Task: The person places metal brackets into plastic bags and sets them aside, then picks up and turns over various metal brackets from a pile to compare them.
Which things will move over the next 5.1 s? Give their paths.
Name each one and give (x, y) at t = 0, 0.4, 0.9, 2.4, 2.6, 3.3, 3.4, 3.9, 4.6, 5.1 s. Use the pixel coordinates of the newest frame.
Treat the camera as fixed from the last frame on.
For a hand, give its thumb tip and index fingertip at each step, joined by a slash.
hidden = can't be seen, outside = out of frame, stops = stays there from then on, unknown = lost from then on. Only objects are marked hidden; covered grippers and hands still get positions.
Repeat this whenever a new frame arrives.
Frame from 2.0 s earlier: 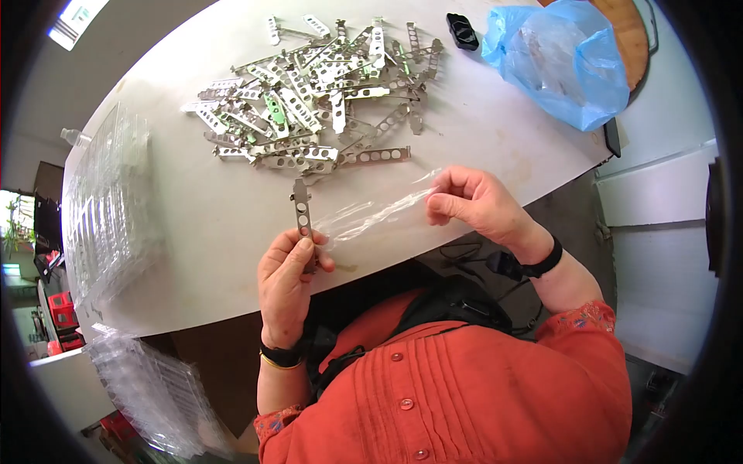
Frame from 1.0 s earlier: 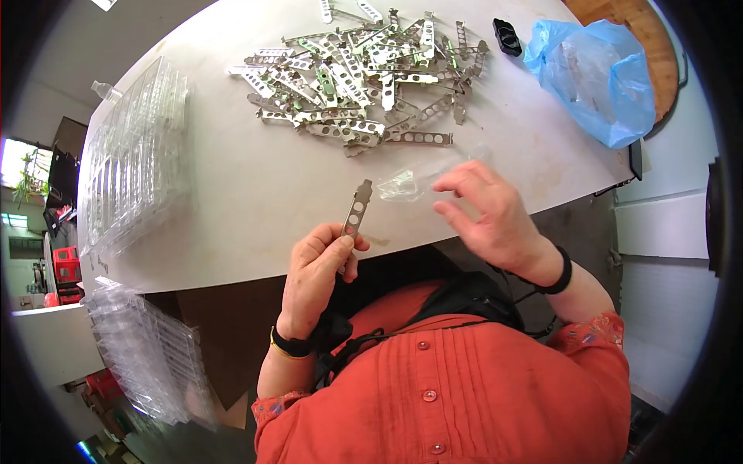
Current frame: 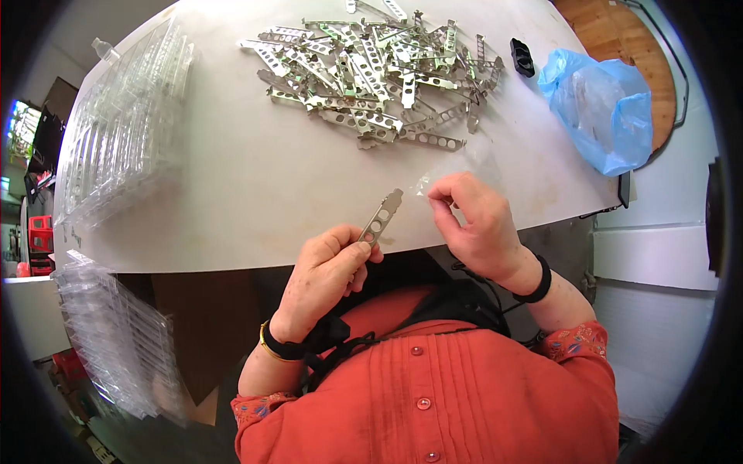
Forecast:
perforated metal bracket: (377, 224) (398, 236) (403, 228) (418, 217) (415, 219) (413, 219) (417, 216) (426, 207) (417, 217) (432, 232)
small clear plastic bag: (453, 172) (463, 173) (451, 169) (425, 214) (422, 212) (415, 222) (415, 222) (426, 211) (421, 221) (442, 232)
left hand: (368, 244)/(377, 254) (383, 256)/(391, 262) (390, 246)/(392, 254) (406, 238)/(404, 208) (407, 247)/(405, 224) (404, 237)/(398, 241) (405, 238)/(399, 243) (398, 248)/(395, 247) (406, 250)/(395, 243) (419, 275)/(414, 243)
right hand: (439, 202)/(440, 195) (440, 206)/(445, 202) (430, 214)/(433, 208) (416, 285)/(422, 278) (412, 289)/(416, 281) (424, 251)/(419, 235) (420, 250)/(417, 235) (414, 260)/(418, 252) (414, 274)/(423, 271) (411, 316)/(428, 302)

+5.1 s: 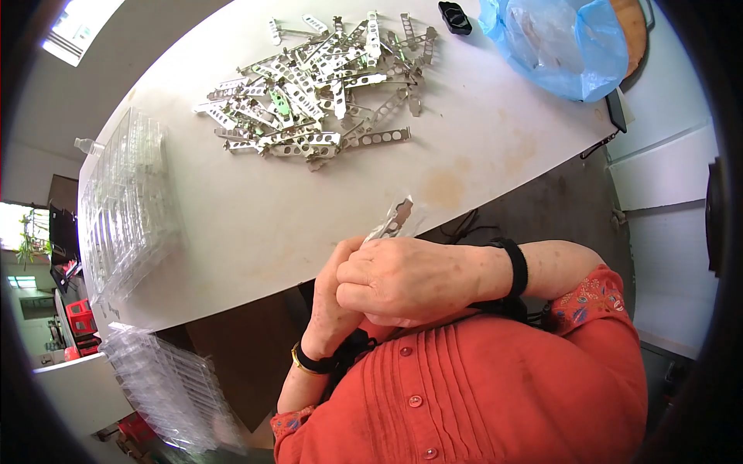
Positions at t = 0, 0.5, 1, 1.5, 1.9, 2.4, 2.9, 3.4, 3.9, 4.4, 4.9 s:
perforated metal bracket: (389, 230) (381, 226) (387, 223) (385, 230) (383, 222) (383, 225) (376, 230) (373, 205) (371, 194) (368, 199) (363, 200)
small clear plastic bag: (389, 230) (372, 243) (379, 242) (377, 246) (373, 237) (367, 234) (366, 237) (358, 217) (355, 203) (353, 204) (349, 205)
left hand: (385, 274)/(374, 245) (363, 254)/(366, 254) (372, 253)/(372, 252) (373, 253)/(374, 246) (339, 245)/(358, 236) (325, 245)/(332, 239) (331, 248)/(339, 239) (305, 249)/(299, 234) (323, 234)/(322, 224) (312, 229)/(309, 214) (306, 233)/(303, 225)
right hand: (365, 318)/(374, 303) (408, 201)/(400, 182) (409, 205)/(403, 195) (402, 215)/(399, 217) (405, 201)/(403, 205) (409, 201)/(407, 205) (401, 206)/(401, 211) (405, 184)/(402, 190) (409, 176)/(406, 184) (406, 183)/(402, 192) (401, 187)/(397, 194)

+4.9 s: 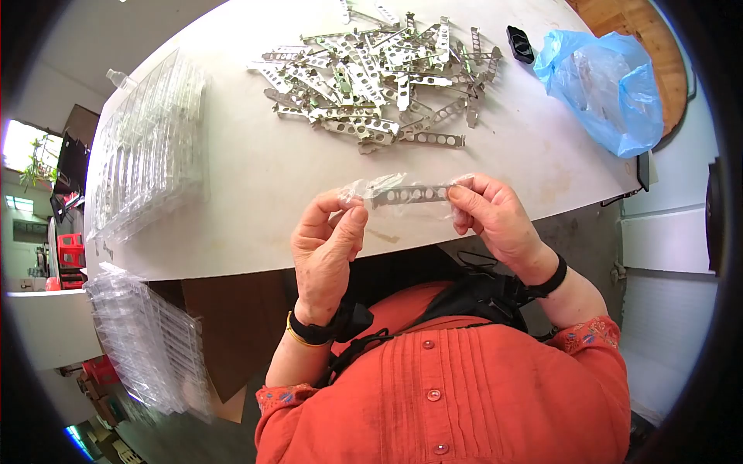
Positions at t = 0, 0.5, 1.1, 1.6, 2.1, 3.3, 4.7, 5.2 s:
perforated metal bracket: (416, 194) (415, 194) (419, 196) (418, 209) (420, 227) (429, 202) (424, 220) (431, 214)
small clear plastic bag: (405, 195) (401, 195) (405, 204) (405, 214) (417, 234) (410, 219) (420, 231) (413, 228)
left hand: (358, 213)/(356, 204) (352, 212)/(350, 205) (354, 216)/(350, 212) (364, 230)/(337, 194) (389, 239)/(390, 231) (353, 227)/(358, 216) (385, 258)/(385, 232) (339, 239)/(355, 225)
right hand: (456, 190)/(449, 196) (457, 187)/(448, 195) (462, 186)/(455, 194) (459, 195)/(453, 202) (442, 219)/(437, 220) (462, 190)/(455, 200) (447, 208)/(447, 216) (456, 201)/(455, 208)

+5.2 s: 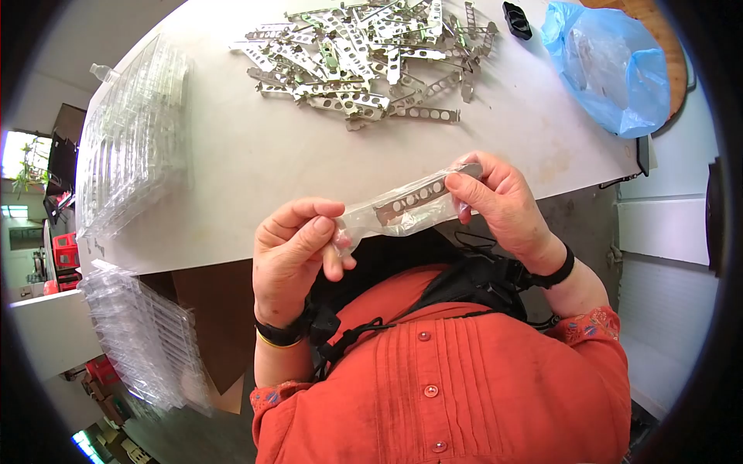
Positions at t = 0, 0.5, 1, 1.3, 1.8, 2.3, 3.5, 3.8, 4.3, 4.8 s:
perforated metal bracket: (425, 193) (416, 198) (408, 195) (403, 210) (408, 231) (399, 240) (78, 173) (96, 167) (99, 169) (91, 182)
small clear plastic bag: (406, 209) (404, 205) (396, 203) (394, 216) (405, 238) (396, 247) (77, 177) (95, 170) (99, 172) (91, 184)
left hand: (325, 222)/(342, 206) (339, 209)/(337, 206) (309, 210)/(334, 186) (324, 203)/(332, 211) (358, 235)/(374, 244) (367, 282)/(350, 275) (81, 194)/(84, 198) (94, 188)/(97, 192) (100, 191)/(100, 189) (95, 196)/(79, 190)
right hand: (453, 179)/(452, 186) (446, 185)/(443, 193) (442, 188)/(440, 191) (439, 201)/(436, 202) (438, 213)/(435, 206) (431, 232)/(418, 208) (547, 149)/(549, 158) (551, 147)/(551, 156) (544, 146)/(545, 150) (545, 146)/(546, 150)

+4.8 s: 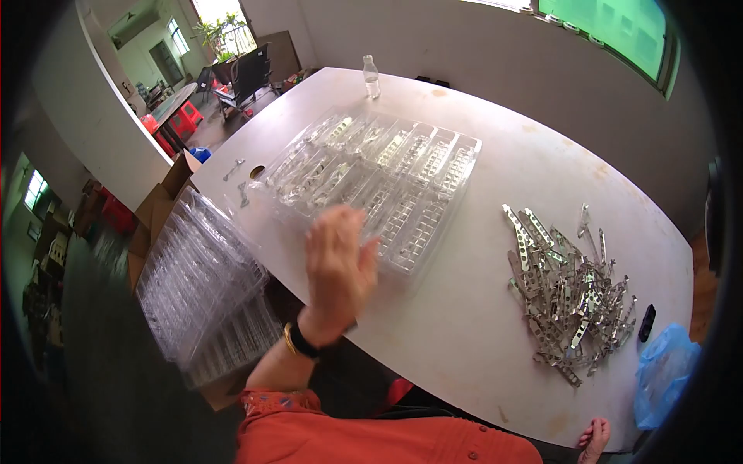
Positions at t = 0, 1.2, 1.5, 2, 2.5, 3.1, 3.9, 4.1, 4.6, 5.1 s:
perforated metal bracket: (568, 374) (568, 374) (568, 374) (568, 374) (568, 374) (568, 374) (559, 371) (531, 386) (536, 404) (529, 412)
left hand: (370, 242)/(362, 219) (435, 342)/(416, 352) (432, 341)/(417, 349) (434, 341)/(421, 349) (436, 343)/(422, 359) (433, 344)/(420, 360) (436, 347)/(421, 362) (437, 347)/(420, 363) (514, 418)/(527, 403) (516, 408)/(536, 397)
right hand: (598, 418)/(596, 420) (606, 420)/(602, 420) (605, 417)/(601, 416) (596, 428)/(594, 423) (596, 429)/(594, 426) (594, 427)/(593, 424) (566, 394)/(572, 381) (550, 403)/(550, 396) (551, 418)/(549, 415) (553, 420)/(546, 417)

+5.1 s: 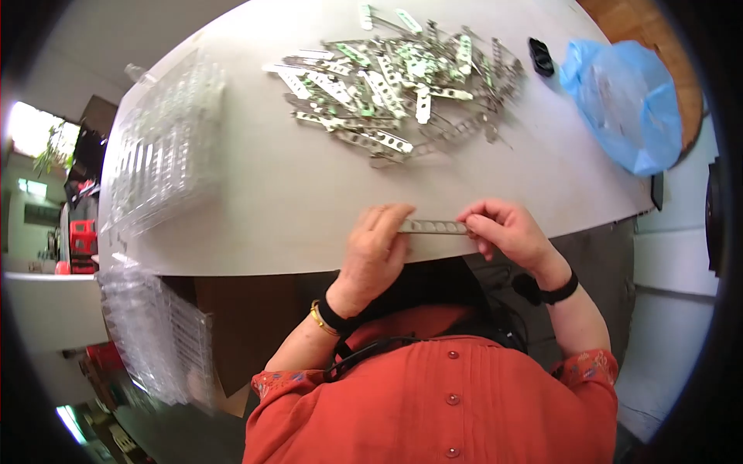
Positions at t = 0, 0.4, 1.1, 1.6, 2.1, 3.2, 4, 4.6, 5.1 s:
perforated metal bracket: (433, 227) (426, 216) (428, 208) stops
left hand: (400, 232)/(410, 206) (397, 217)/(402, 207) (395, 210)/(391, 193) (388, 208)/(388, 198) stops
right hand: (471, 218)/(462, 221) (474, 213)/(462, 209) (471, 216)/(463, 193) (472, 218)/(464, 197) (470, 215)/(464, 199) stops

